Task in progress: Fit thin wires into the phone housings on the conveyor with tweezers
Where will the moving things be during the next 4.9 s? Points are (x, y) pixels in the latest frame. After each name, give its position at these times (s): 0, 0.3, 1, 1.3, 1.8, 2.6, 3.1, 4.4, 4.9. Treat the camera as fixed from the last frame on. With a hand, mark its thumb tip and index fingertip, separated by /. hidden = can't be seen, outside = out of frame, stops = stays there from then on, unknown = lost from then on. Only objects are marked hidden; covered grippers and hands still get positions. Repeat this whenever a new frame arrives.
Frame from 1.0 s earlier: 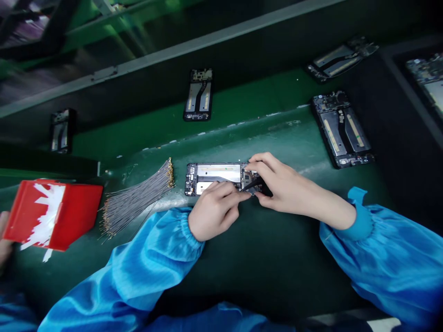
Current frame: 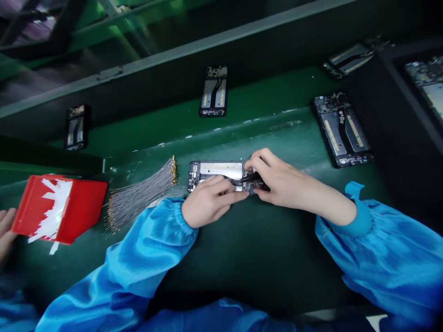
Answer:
black phone housing: (225, 178) (223, 177) (220, 178) (217, 178) (212, 179) (210, 180) (211, 181) (208, 183) (212, 89)
black phone housing: (214, 90) (214, 90) (214, 90) (214, 90) (214, 90) (214, 90) (214, 90) (214, 90) (274, 68)
black tweezers: (252, 178) (250, 176) (247, 176) (245, 174) (243, 170) (238, 177) (237, 176) hidden hidden
left hand: (234, 199)/(247, 195) (232, 195)/(246, 194) (233, 197)/(244, 195) (229, 195)/(242, 193) (229, 197)/(240, 199) (226, 189)/(230, 182) (223, 198)/(230, 178) (218, 195)/(223, 169) (176, 180)/(178, 172)
right hand: (260, 187)/(249, 173) (259, 187)/(249, 173) (256, 187)/(249, 173) (252, 187)/(248, 173) (248, 185)/(248, 169) (244, 187)/(242, 172) (245, 187)/(242, 174) (242, 191)/(247, 173) (257, 95)/(276, 76)

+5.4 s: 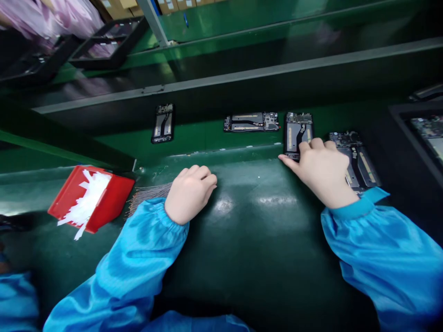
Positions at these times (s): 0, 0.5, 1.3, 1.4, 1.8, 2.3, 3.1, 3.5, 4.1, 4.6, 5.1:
black phone housing: (298, 136) (280, 197) (275, 193) (275, 192) (273, 193) (273, 194) (269, 197) (250, 195) (253, 193) (253, 194) (259, 196)
black tweezers: hidden (255, 212) (269, 191) (269, 189) (267, 191) (260, 205) (329, 192) (309, 219) (310, 215) (309, 223) (291, 202)
left hand: (215, 184)/(212, 186) (234, 192)/(242, 189) (238, 198)/(239, 201) (239, 198)/(239, 200) (238, 199)/(239, 200) (239, 198)/(239, 201) (245, 213)/(244, 216) (255, 215)/(252, 216) (260, 211)/(256, 214) (259, 211)/(256, 215) (258, 208)/(255, 210)
right hand: (283, 158)/(301, 151) (257, 210)/(251, 205) (254, 196)/(255, 193) (254, 195)/(253, 191) (252, 196)/(250, 193) (251, 204)/(245, 205) (311, 197)/(312, 197) (289, 217)/(287, 212) (288, 217)/(289, 213) (287, 221)/(286, 218) (287, 207)/(275, 204)

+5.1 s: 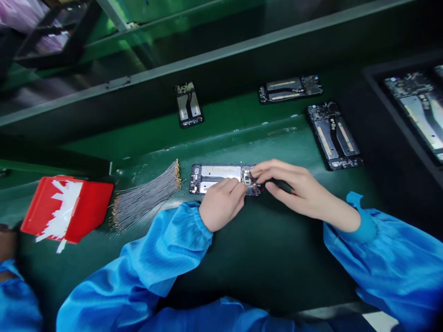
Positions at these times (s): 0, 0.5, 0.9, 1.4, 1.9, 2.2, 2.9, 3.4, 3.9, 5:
black tweezers: (271, 183) (261, 185) (261, 184) (256, 181) (254, 180) (252, 179) (249, 177) (245, 175) (239, 176) (240, 181)
left hand: (243, 193)/(242, 195) (243, 194)/(247, 193) (243, 204)/(251, 202) (243, 204)/(253, 198) (237, 205)/(247, 198) (233, 201)/(244, 196) (232, 201)/(243, 198) (231, 200)/(239, 202) (230, 200)/(238, 202) (230, 191)/(231, 197)
right hand: (268, 188)/(257, 187) (259, 190)/(247, 174) (258, 190)/(249, 176) (258, 187)/(249, 175) (258, 189)/(249, 175) (253, 191)/(249, 176) (252, 190)/(248, 176) (247, 191)/(248, 174) (245, 189)/(243, 175) (242, 190)/(242, 174)

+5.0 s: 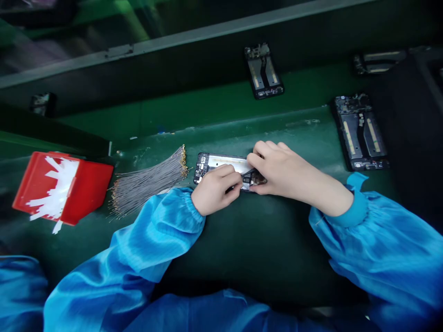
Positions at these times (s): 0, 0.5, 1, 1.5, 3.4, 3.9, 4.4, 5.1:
black phone housing: (230, 172) (229, 172) (230, 172) (228, 171) (247, 73) stops
black phone housing: (264, 71) (264, 71) (264, 71) (264, 71) hidden (264, 183) (277, 169) (276, 169)
black tweezers: (250, 173) (249, 173) (248, 174) (251, 178) hidden hidden (265, 164) (266, 167)
left hand: (239, 184)/(240, 190) (239, 185)/(241, 191) (239, 192)/(238, 199) (238, 195)/(237, 199) (229, 168)/(232, 157) (232, 174)/(234, 176) (233, 177)/(235, 181) (235, 177)/(234, 180)

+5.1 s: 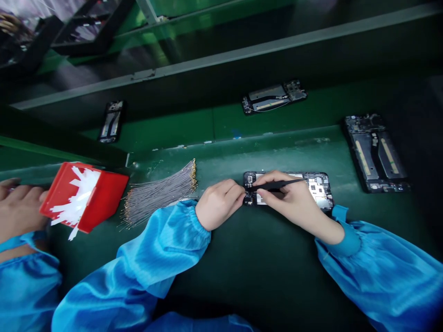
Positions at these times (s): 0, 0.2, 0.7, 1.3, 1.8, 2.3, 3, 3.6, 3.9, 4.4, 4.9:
black phone housing: (287, 191) (287, 191) (287, 191) (286, 192) (287, 192) (244, 190) (243, 189) (243, 189) (243, 190) (248, 188) (248, 188)
black tweezers: (276, 184) (275, 185) (277, 185) (276, 199) (336, 194) (321, 214) (314, 218) (309, 231) (303, 226) (287, 190) (285, 189)
left hand: (244, 193)/(242, 195) (244, 193)/(242, 195) (244, 193)/(242, 195) (243, 193)/(242, 195) (240, 204)/(246, 203) (254, 217)/(251, 219) (255, 211)/(254, 213) (255, 211)/(255, 212) (258, 210)/(255, 212) (266, 195)/(264, 195) (266, 206)/(272, 205)
right hand: (261, 190)/(256, 186) (261, 191)/(255, 187) (261, 191)/(256, 187) (260, 197)/(253, 195) (305, 190)/(303, 191) (298, 211)/(294, 206) (289, 219)/(285, 214) (284, 224)/(278, 222) (284, 222)/(278, 222) (279, 196)/(263, 175) (280, 196)/(264, 175)

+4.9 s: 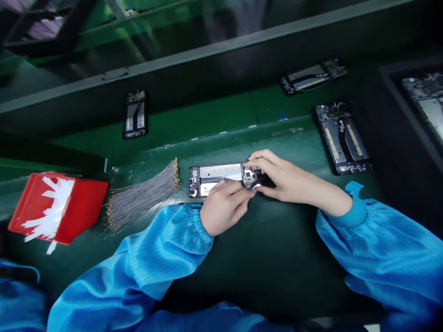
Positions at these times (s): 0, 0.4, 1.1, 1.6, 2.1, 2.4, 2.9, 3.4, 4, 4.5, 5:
black tweezers: (264, 179) (265, 179) (253, 175) (255, 175) (251, 174) (249, 174) (247, 172) (241, 173) (239, 179) stops
left hand: (248, 197)/(254, 195) (248, 202)/(256, 202) (250, 201)/(257, 198) (234, 200)/(247, 195) (234, 199)/(245, 195) (235, 200)/(245, 196) (234, 199)/(241, 198) (235, 200)/(241, 201) (232, 190)/(235, 194) (230, 194)/(235, 198) (232, 201)/(235, 205)
right hand: (261, 186)/(244, 168) (261, 187)/(244, 169) (260, 186)/(244, 170) (259, 186)/(244, 169) (257, 188)/(244, 170) (254, 188)/(244, 170) (250, 188)/(244, 169) (249, 185)/(243, 171) (245, 190)/(243, 178) stops

